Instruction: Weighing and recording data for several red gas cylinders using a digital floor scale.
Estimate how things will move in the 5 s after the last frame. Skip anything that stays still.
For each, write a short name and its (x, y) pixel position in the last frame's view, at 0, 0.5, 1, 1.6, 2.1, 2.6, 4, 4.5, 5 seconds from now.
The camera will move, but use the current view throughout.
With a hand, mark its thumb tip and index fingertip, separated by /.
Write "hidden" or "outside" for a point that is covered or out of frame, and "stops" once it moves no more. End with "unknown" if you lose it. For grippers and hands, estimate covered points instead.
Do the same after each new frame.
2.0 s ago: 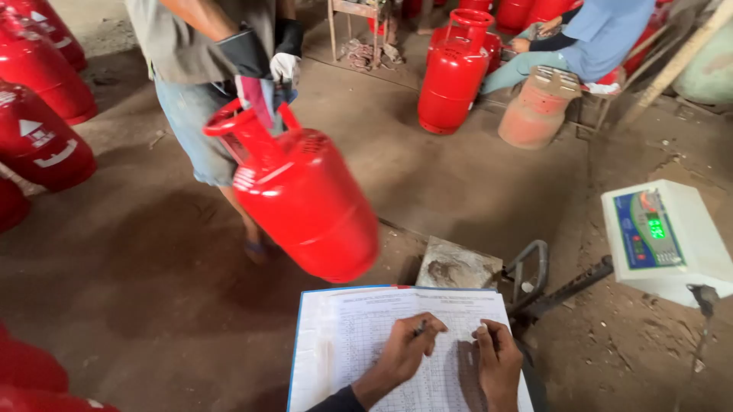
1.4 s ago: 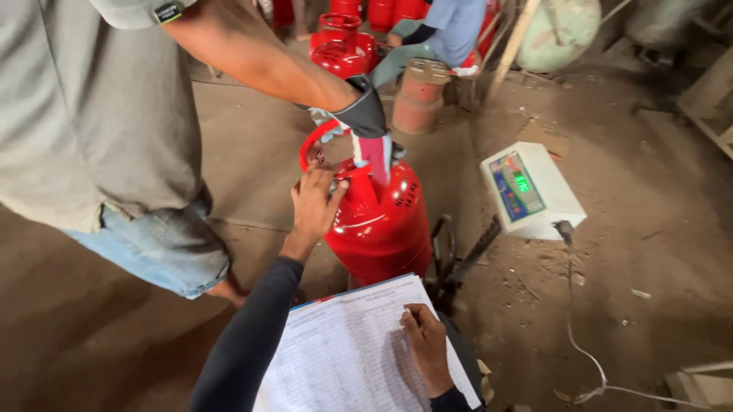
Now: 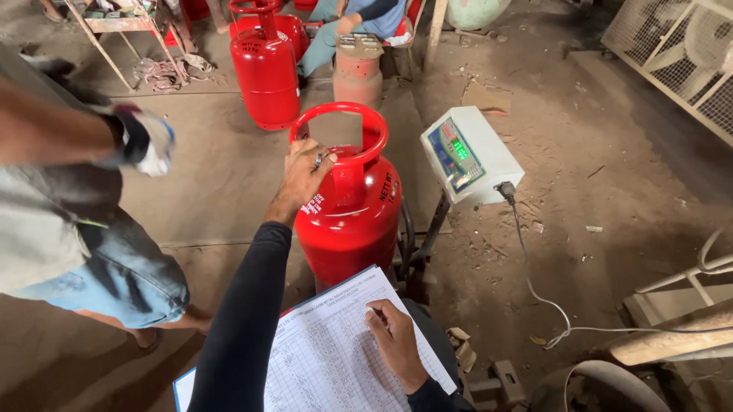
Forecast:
black pen: (317, 161) (286, 261) (301, 362) (319, 355) (320, 346) (288, 385) (463, 382) (382, 343) (381, 344)
small white chalk piece: (371, 310) (370, 306) (369, 301) (371, 183) (387, 191) hidden hidden hidden hidden
blue folder with record sheets: (326, 353) (326, 353) (324, 339) (336, 347) (336, 347) (336, 347) (302, 387) (296, 384) (290, 383)
left hand: (335, 158)/(328, 159) (305, 246)/(324, 267) (315, 342)/(319, 348) (334, 341)/(335, 342) (334, 332)/(339, 339) (278, 358)/(308, 345) (279, 395)/(268, 367) (336, 370)/(328, 343) (339, 369)/(331, 340)
right hand: (366, 312)/(366, 312) (368, 310)/(363, 301) (369, 302)/(367, 286) (376, 183)/(375, 182) (387, 196)/(387, 195) (291, 393)/(281, 381) (444, 348)/(449, 333) (368, 338)/(371, 338) (368, 337)/(369, 341)

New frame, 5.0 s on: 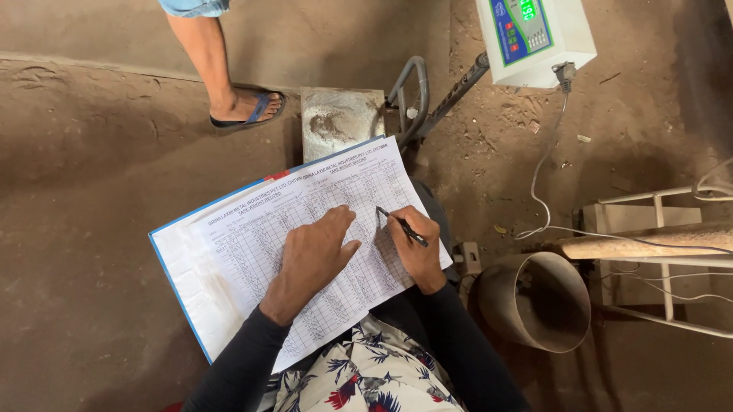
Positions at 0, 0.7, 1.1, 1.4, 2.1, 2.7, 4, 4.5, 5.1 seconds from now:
black pen: (403, 227) (407, 226) (407, 226) (395, 235) (334, 205) (359, 212) (360, 217) (328, 198) outside
blue folder with record sheets: (298, 250) (301, 250) (308, 264) (325, 250) stops
red gas cylinder: hidden hidden hidden hidden hidden hidden outside outside (345, 53)
left hand: (357, 245)/(351, 215) (357, 244)/(350, 214) (357, 247)/(350, 218) (354, 230)/(354, 221) (349, 198)/(357, 200) (372, 216)/(365, 210) (372, 219)/(369, 209) (345, 192)/(352, 201) outside
right hand: (390, 218)/(391, 222) (395, 214)/(395, 220) (396, 217)/(397, 223) (383, 233)/(387, 222) (382, 180)/(378, 174) (376, 184)/(373, 179) (373, 185)/(371, 179) (376, 184)/(372, 178) (381, 183)/(376, 179)

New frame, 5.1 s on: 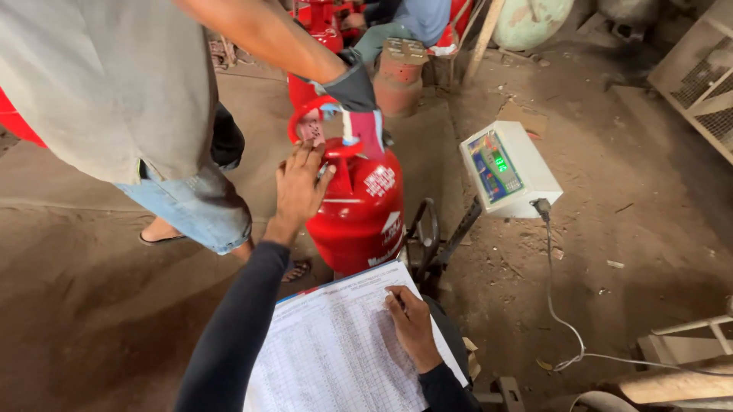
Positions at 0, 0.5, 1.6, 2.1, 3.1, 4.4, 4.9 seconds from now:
black pen: (322, 171) hidden (330, 292) (336, 333) (336, 320) (352, 397) (378, 377)
small white chalk piece: (388, 293) (390, 295) hidden (411, 210) (374, 246) hidden hidden
blue folder with record sheets: (349, 346) (349, 346) (349, 346) (349, 346) (349, 346) (316, 370) (322, 371)
red gas cylinder: (353, 200) (375, 202) (363, 203) (363, 203) (363, 203) hidden hidden
left hand: (331, 168)/(320, 147) (372, 173)/(371, 157) (346, 287)/(350, 305) (353, 320)/(356, 326) (350, 315)/(357, 307) (248, 399)/(236, 383) (281, 389)/(282, 385)
right hand: (388, 295)/(385, 293) (387, 298)/(385, 293) (390, 300)/(384, 287) (413, 217)/(411, 215) (373, 249)/(376, 249) outside/(336, 388) (361, 384)/(363, 363)

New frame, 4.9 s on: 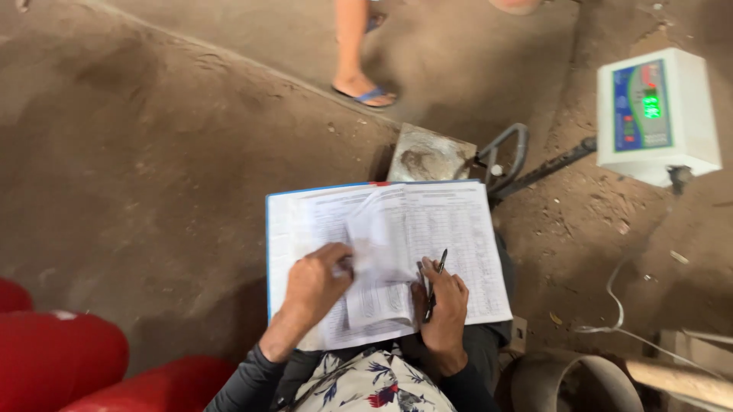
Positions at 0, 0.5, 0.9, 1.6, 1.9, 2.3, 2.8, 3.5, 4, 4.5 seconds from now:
black pen: (434, 286) (560, 312) (509, 252) (509, 276) (509, 279) (509, 277) (517, 276) (424, 219) (439, 244) (414, 201)
blue folder with record sheets: (387, 263) (418, 256) (420, 251) (419, 243) (415, 245) (403, 254) (404, 256) (418, 257) stops
left hand: (343, 264)/(344, 260) (449, 295)/(455, 264) (446, 297)/(452, 263) (450, 291)/(453, 258) (451, 293)/(453, 259) (449, 291)/(451, 260) (456, 277)/(448, 253) (438, 222)/(451, 222) (457, 249)/(451, 247) (440, 196)/(436, 214)
right hand: (415, 285)/(424, 269) (558, 300)/(551, 282) (505, 238)/(496, 231) (499, 261)/(498, 266) (501, 264)/(499, 270) (503, 262)/(500, 267) (507, 262)/(503, 266) (468, 242)/(465, 238) (467, 228)/(464, 228) (468, 227)/(465, 230)

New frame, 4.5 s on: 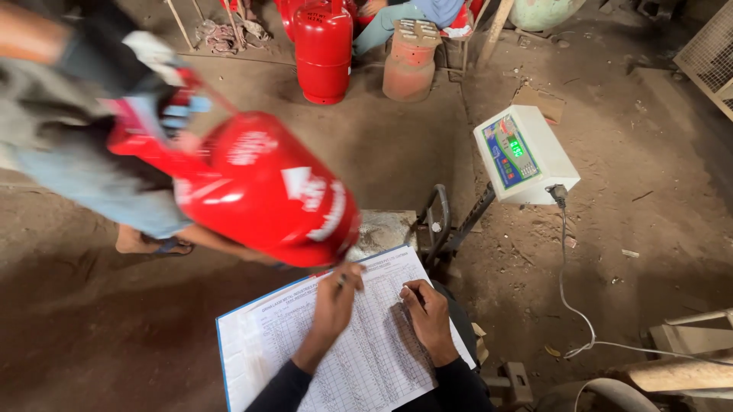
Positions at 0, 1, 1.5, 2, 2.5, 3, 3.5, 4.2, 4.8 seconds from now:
black pen: (340, 283) (356, 152) (348, 239) (341, 314) (357, 318) (358, 311) (367, 346) (437, 378) outside
small white chalk piece: hidden hidden hidden (415, 273) (401, 166) (404, 184) hidden hidden hidden
blue folder with record sheets: (344, 336) (344, 336) (344, 336) (364, 302) (347, 311) (347, 311) (347, 311) (330, 352) (334, 344)
red gas cylinder: (261, 189) (372, 185) (366, 185) (366, 185) (366, 185) (366, 185) (366, 185) (366, 185) hidden
left hand: (359, 271)/(364, 288) (368, 153)/(368, 132) (336, 165)/(337, 146) (356, 303)/(364, 308) (371, 308)/(376, 312) (374, 301)/(377, 308) (358, 314)/(389, 314) (364, 352)/(366, 347) (271, 357)/(252, 331)
right hand: (401, 289)/(404, 291) (403, 290)/(404, 297) (407, 292)/(401, 287) (414, 276)/(413, 263) (403, 166)/(402, 161) (409, 185)/(410, 184) (365, 351)/(366, 333) (412, 379)/(438, 344) outside/(374, 386)

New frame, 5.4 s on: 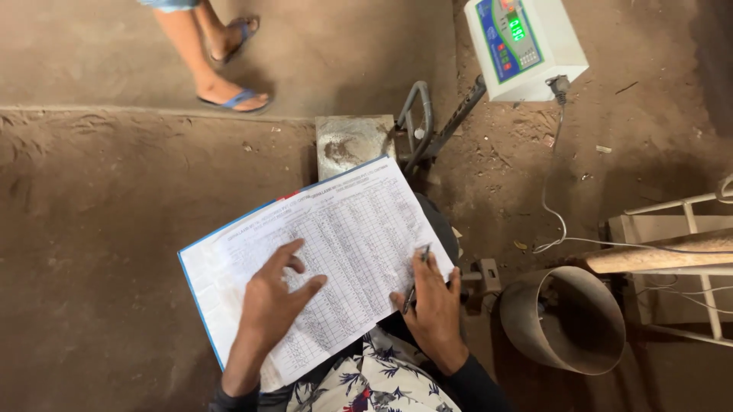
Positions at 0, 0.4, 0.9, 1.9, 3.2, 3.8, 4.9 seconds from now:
black pen: (415, 282) (379, 323) (439, 302) (430, 277) (332, 271) (266, 227) hidden
blue folder with record sheets: (318, 270) (323, 273) (316, 269) (314, 271) (326, 248) stops
red gas cylinder: hidden hidden hidden hidden outside outside (367, 92)
left hand: (328, 279)/(299, 244) (317, 262)/(284, 220) (244, 283)/(221, 254) (242, 288)/(203, 253) (351, 259)/(363, 250) (284, 213)/(299, 224) (371, 35)/(364, 18)
right hand: (393, 292)/(421, 254) (356, 312)/(345, 296) (418, 276)/(395, 271) (416, 265)/(417, 269) (354, 284)/(358, 260) (391, 237)/(389, 237) (390, 244)/(391, 242)

